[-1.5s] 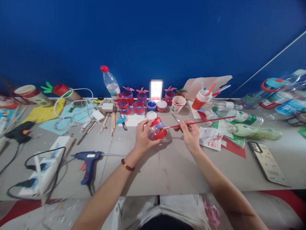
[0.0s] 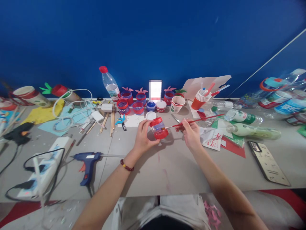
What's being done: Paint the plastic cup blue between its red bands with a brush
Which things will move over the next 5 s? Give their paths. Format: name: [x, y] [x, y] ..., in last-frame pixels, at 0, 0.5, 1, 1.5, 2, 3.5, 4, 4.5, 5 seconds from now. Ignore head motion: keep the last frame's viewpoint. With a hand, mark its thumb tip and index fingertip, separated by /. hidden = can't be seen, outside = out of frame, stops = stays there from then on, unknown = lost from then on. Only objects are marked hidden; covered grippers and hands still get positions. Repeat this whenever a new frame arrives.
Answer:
long red paintbrush: [195, 121] [198, 120] [199, 107] [169, 91] [163, 95] [165, 90] [164, 92] [163, 91] [161, 91]
right hand: [184, 119]/[184, 124] [185, 117]/[185, 122] [181, 105]/[181, 105] [159, 96]/[157, 99] [154, 100]/[152, 103] [155, 98]/[154, 99] stops

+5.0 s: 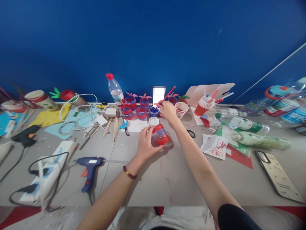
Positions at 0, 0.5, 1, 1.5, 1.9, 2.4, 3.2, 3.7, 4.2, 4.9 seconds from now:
long red paintbrush: [165, 98] [166, 96] [166, 99] [166, 98] [166, 97] [167, 97] [168, 96] [188, 96] [199, 131] [204, 135]
right hand: [158, 104]/[157, 106] [159, 103]/[158, 105] [159, 103]/[158, 104] [158, 104]/[158, 105] [158, 104]/[158, 105] [158, 104]/[158, 105] [159, 103]/[159, 105] [173, 96]/[174, 101] [189, 127]/[189, 130] [181, 133]/[182, 137]

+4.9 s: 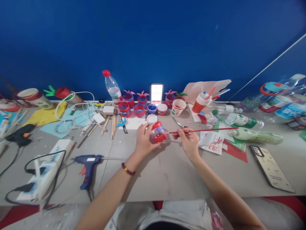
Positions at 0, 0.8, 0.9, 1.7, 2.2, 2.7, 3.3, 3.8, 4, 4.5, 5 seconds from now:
right hand: [178, 129]/[180, 133] [178, 130]/[179, 134] [178, 130]/[179, 133] [180, 128]/[181, 131] [185, 125]/[185, 129] [183, 127]/[183, 131] [188, 124]/[188, 129] [182, 127]/[182, 132] [185, 125]/[185, 130] [180, 129]/[181, 133] [183, 126]/[184, 131]

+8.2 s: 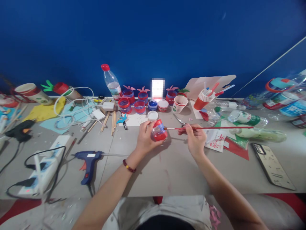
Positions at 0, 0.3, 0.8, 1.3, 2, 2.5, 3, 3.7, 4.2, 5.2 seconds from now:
left hand: [162, 138]/[156, 121] [163, 140]/[159, 123] [162, 138]/[157, 122] [165, 140]/[160, 123] [167, 141]/[161, 124] [166, 140]/[160, 123] [166, 141]/[161, 124] [167, 140]/[162, 125] [166, 140]/[159, 123] [165, 138]/[159, 122]
right hand: [187, 125]/[186, 129] [179, 126]/[179, 130] [187, 123]/[187, 128] [181, 126]/[182, 131] [182, 128]/[182, 132] [189, 125]/[188, 130] [184, 126]/[184, 131] [184, 126]/[183, 131] [187, 125]/[187, 129] [182, 128]/[182, 132]

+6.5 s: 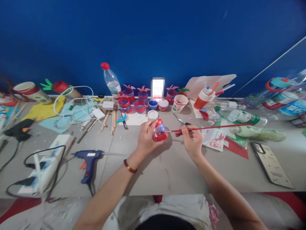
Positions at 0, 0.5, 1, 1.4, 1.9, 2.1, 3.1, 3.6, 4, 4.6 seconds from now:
long red paintbrush: [205, 128] [206, 128] [207, 130] [211, 128] [205, 127] [206, 125] [210, 124] [207, 124] [211, 124] [188, 139]
right hand: [182, 127]/[182, 131] [184, 126]/[184, 131] [180, 128]/[180, 133] [189, 124]/[188, 129] [182, 126]/[182, 130] [187, 122]/[186, 127] [191, 120]/[191, 125] [188, 123]/[188, 128] [191, 120]/[190, 125] [171, 145]/[176, 119]

